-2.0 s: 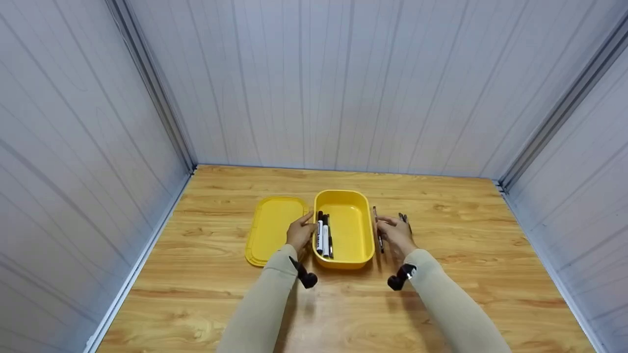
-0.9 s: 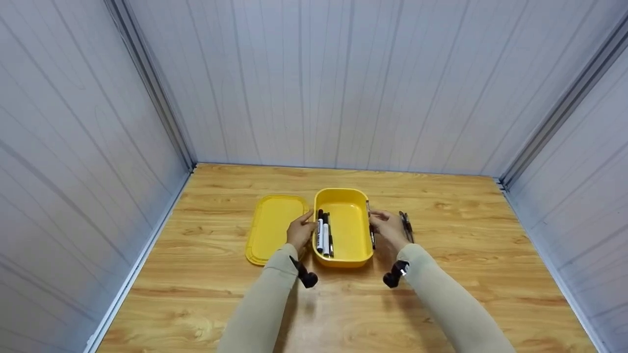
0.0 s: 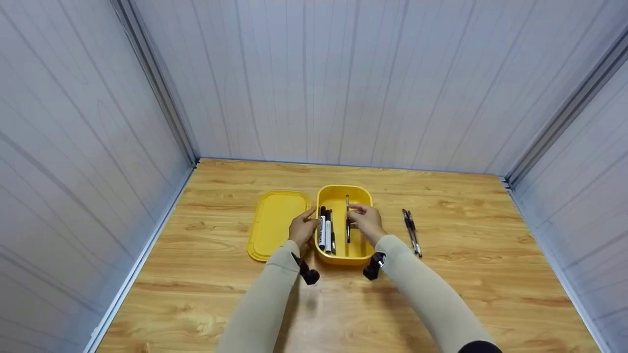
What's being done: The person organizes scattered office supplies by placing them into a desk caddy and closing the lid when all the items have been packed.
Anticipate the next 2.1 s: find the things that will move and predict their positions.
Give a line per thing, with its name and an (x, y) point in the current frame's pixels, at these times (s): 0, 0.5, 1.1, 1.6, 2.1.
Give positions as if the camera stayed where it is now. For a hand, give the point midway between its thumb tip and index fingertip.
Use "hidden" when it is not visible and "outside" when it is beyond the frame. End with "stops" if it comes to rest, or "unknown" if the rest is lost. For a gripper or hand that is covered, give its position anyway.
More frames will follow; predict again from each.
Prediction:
slim black and clear pen: (348, 219) (340, 227) (338, 232) stops
right hand: (344, 209) (337, 216) (333, 222) (336, 212) (379, 193)

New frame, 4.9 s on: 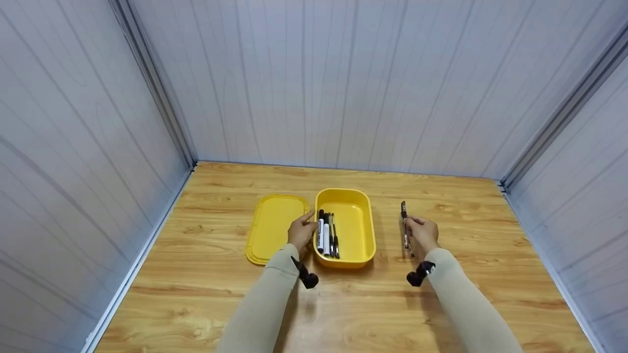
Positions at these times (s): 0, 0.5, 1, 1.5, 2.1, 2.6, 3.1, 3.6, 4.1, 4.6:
black-capped gel pen: (405, 225) (387, 221) (359, 221) (348, 224) (340, 233) stops
right hand: (403, 217) (383, 213) (357, 213) (343, 216) (337, 224) (335, 227) (339, 217) (379, 197) (406, 223) (402, 229)

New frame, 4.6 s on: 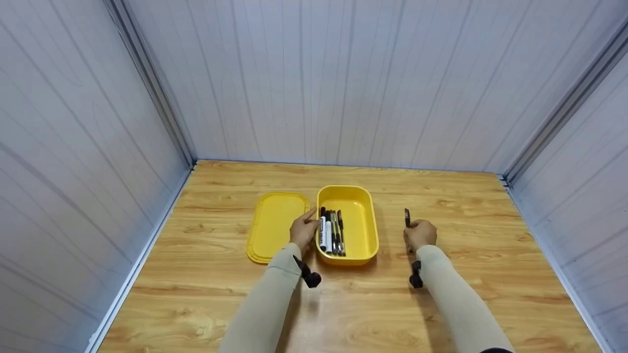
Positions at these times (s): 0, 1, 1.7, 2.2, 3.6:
black-capped gel pen: (408, 230) (406, 231) (397, 221) (391, 219) (366, 215)
right hand: (403, 225) (402, 225) (392, 215) (386, 214) (362, 210)

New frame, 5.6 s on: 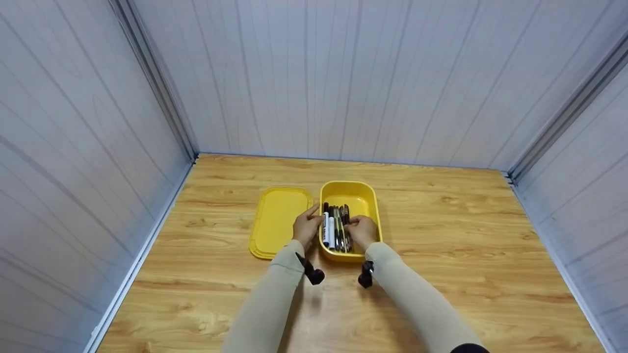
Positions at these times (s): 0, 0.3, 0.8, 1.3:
right hand: (344, 223) (344, 223) (343, 215) (369, 198)

